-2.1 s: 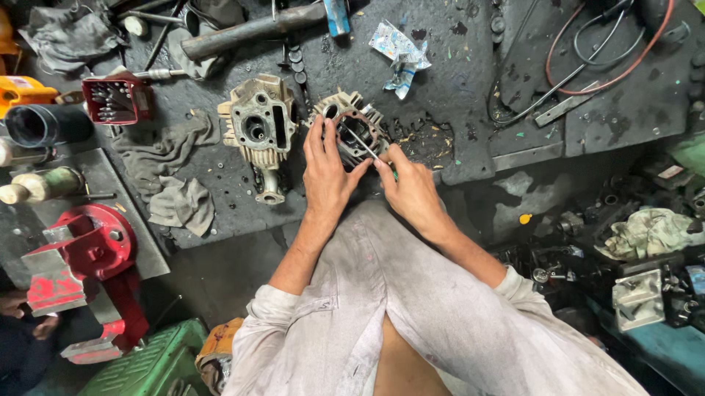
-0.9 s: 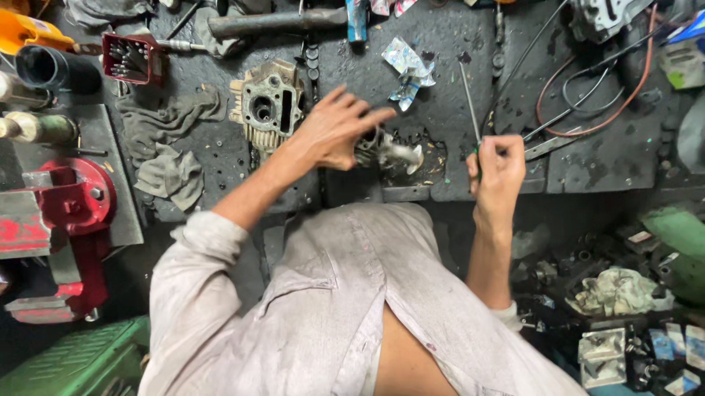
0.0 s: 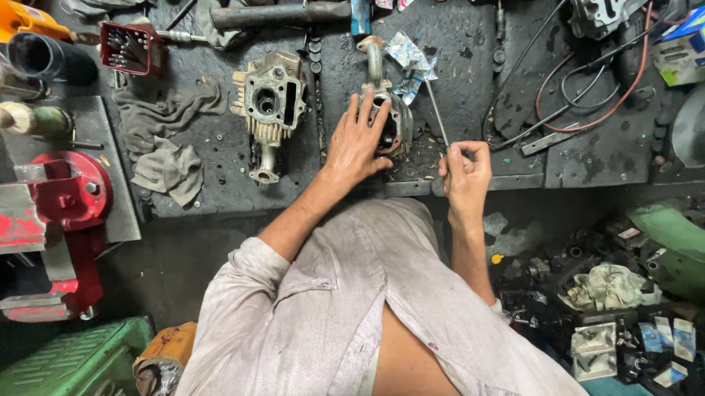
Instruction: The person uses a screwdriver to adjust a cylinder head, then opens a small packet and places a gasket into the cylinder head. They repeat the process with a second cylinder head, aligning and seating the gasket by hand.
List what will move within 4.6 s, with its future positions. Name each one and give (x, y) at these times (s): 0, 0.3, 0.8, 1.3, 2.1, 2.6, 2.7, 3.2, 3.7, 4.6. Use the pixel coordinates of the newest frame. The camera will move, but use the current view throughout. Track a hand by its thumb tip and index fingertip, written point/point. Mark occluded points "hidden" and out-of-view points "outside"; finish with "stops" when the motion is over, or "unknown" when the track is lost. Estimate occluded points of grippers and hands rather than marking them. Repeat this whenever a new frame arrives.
grey cylinder head with intake pipe: (383, 121) (377, 122) (366, 115) (367, 113) (372, 122) (373, 118) (374, 119) (384, 124) (409, 68) (347, 98)
green-handled screwdriver: (444, 134) (423, 138) (384, 146) (382, 144) (392, 147) (386, 147) (385, 147) (445, 152) (537, 93) (505, 87)
blue and white plastic packet: (410, 86) (410, 86) (410, 86) (410, 86) (410, 86) (410, 86) (410, 86) (410, 86) (410, 86) (412, 64)
left hand: (386, 167)/(382, 102) (385, 157)/(368, 101) (374, 158)/(340, 93) (368, 160)/(344, 94) (371, 161)/(347, 94) (372, 161)/(348, 92) (372, 161)/(348, 92) (375, 102)/(361, 87) (399, 126)/(395, 132) (314, 173)/(329, 166)
right hand: (453, 147)/(455, 149) (432, 148)/(435, 146) (387, 154)/(394, 156) (386, 155)/(393, 157) (398, 157)/(403, 158) (389, 155)/(397, 155) (388, 152)/(391, 153) (453, 157)/(454, 158) (527, 106)/(534, 97) (419, 64)/(412, 46)

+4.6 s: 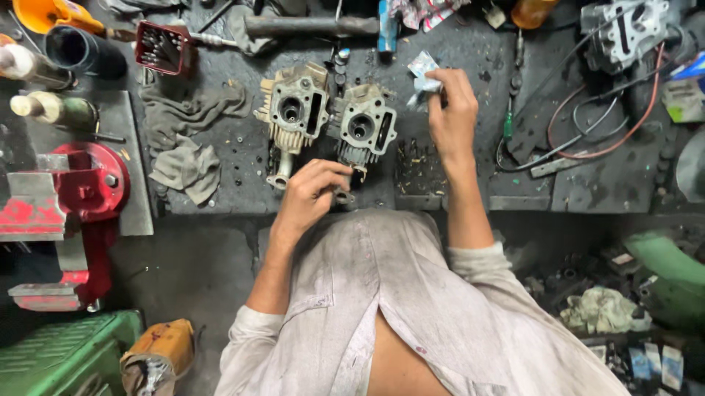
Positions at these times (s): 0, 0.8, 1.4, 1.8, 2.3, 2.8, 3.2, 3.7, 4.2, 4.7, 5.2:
blue and white plastic packet: (424, 88) (376, 161) (379, 153) (372, 161) (381, 146) (390, 151) (385, 156) (384, 155) (369, 163) (296, 217) (273, 270)
small metal engine valve: hidden hidden hidden hidden hidden hidden hidden (411, 154) (415, 119) (419, 89) (410, 80)
left hand: (326, 189)/(342, 183) (382, 169)/(376, 157) (354, 164)/(367, 147) (356, 173)/(364, 157) (360, 164)/(372, 142) (370, 171)/(377, 135) (370, 169)/(372, 140) (337, 152)/(351, 137) (343, 155)/(346, 155) (295, 200)/(302, 194) (286, 243)/(278, 210)
right hand: (435, 92)/(431, 75) (386, 145)/(383, 138) (388, 148)/(378, 140) (387, 152)/(376, 150) (392, 135)/(392, 127) (408, 154)/(432, 152) (397, 155)/(400, 150) (435, 149)/(432, 153) (396, 147)/(399, 143) (436, 84)/(439, 83) (447, 29)/(450, 18)

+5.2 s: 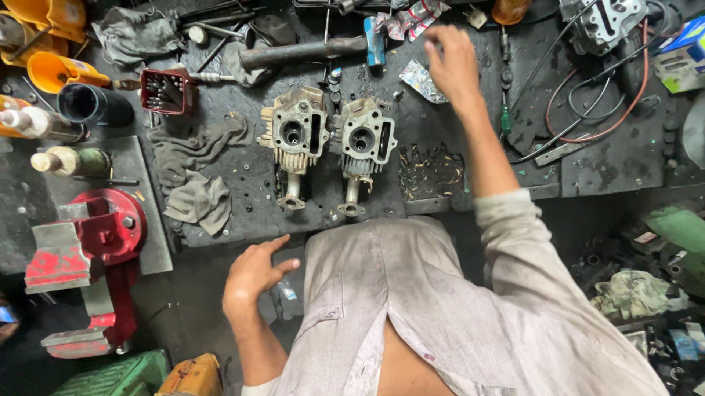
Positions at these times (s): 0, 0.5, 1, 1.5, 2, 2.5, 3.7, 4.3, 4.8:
red and white plastic packet: (424, 15) (430, 12) (335, 177) (356, 182) (338, 193) (341, 191) (503, 160) (486, 205) (508, 201)
left hand: (297, 263)/(287, 233) (320, 221)/(323, 198) (348, 157)/(340, 132) (347, 155)/(347, 145) (332, 161)/(339, 156) (326, 177)/(333, 163) (467, 212)/(498, 219) (391, 81)/(398, 72) (395, 18)/(378, 25)
right hand: (426, 45)/(427, 34) (428, 19)/(428, 12) (387, 169)/(369, 163) (367, 167)/(364, 158) (366, 190)/(352, 185) (360, 180)/(348, 173) (461, 184)/(467, 174) (475, 217)/(479, 203) (468, 185)/(467, 165)

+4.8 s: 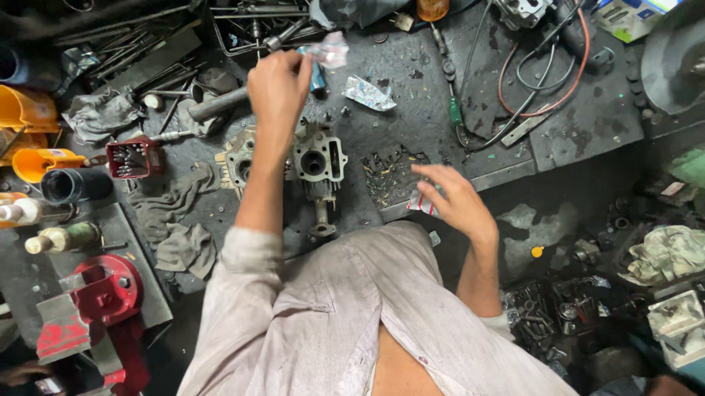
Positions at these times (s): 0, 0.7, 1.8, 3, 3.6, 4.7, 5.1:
blue and white plastic packet: (369, 93) (369, 93) (369, 93) (369, 93) (369, 93) (348, 124) (316, 156)
red and white plastic packet: (328, 51) (337, 166) (339, 193) (356, 160) (453, 144) (447, 187) (445, 202)
left hand: (309, 56)/(299, 65) (314, 173)/(308, 164) (319, 176)/(322, 171) (328, 127)/(338, 133) (346, 163)/(360, 160) (292, 170)/(282, 151) (301, 168)/(293, 150)
right hand: (420, 187)/(415, 168) (334, 173)/(333, 178) (345, 202)/(337, 202) (395, 189)/(395, 149) (442, 149)/(442, 171) (363, 131)/(356, 122) (332, 176)/(336, 167)

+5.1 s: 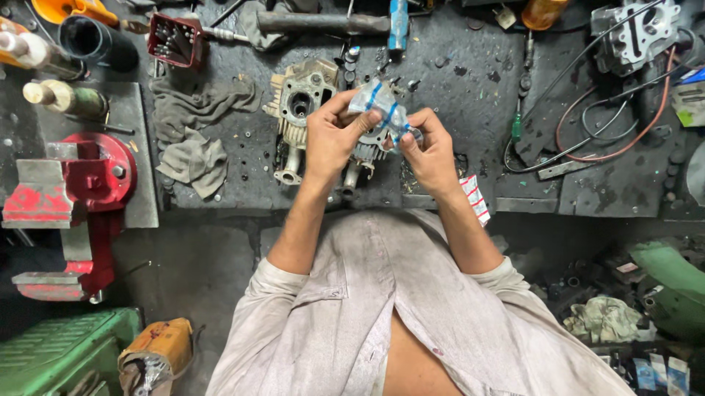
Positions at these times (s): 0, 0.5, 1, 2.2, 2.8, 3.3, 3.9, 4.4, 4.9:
grey cylinder head with intake pipe: (372, 134) (372, 134) (372, 134) (377, 120) stops
blue and white plastic packet: (381, 108) (380, 121) (375, 136) hidden hidden hidden hidden hidden hidden
left hand: (378, 113)/(373, 90) (359, 106)/(375, 105) (364, 109)/(376, 109) (359, 165)/(343, 154) (357, 156)/(350, 145) (355, 156)/(350, 138) (356, 153)/(348, 138) stops
right hand: (406, 135)/(406, 128) (389, 129)/(402, 134) (390, 147)/(394, 148) (385, 113)/(395, 110) (374, 126)/(379, 121) (384, 139)/(381, 121) (381, 142)/(378, 128) (374, 136)/(376, 122) (375, 136)/(378, 125)

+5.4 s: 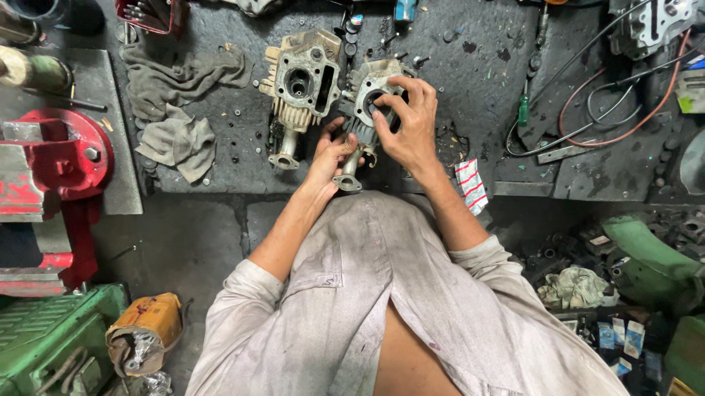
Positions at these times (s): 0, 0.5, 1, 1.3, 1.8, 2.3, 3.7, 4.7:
grey cylinder head with intake pipe: (377, 99) (377, 99) (377, 101) (374, 106) (371, 113) (372, 110) (373, 104) (372, 103)
right hand: (376, 116)/(381, 106) (376, 116)/(381, 105) (408, 78)/(409, 78) (410, 81)/(418, 68) (384, 108)/(393, 110) (378, 111)/(383, 112) (371, 118)/(376, 106) (371, 118)/(376, 106)

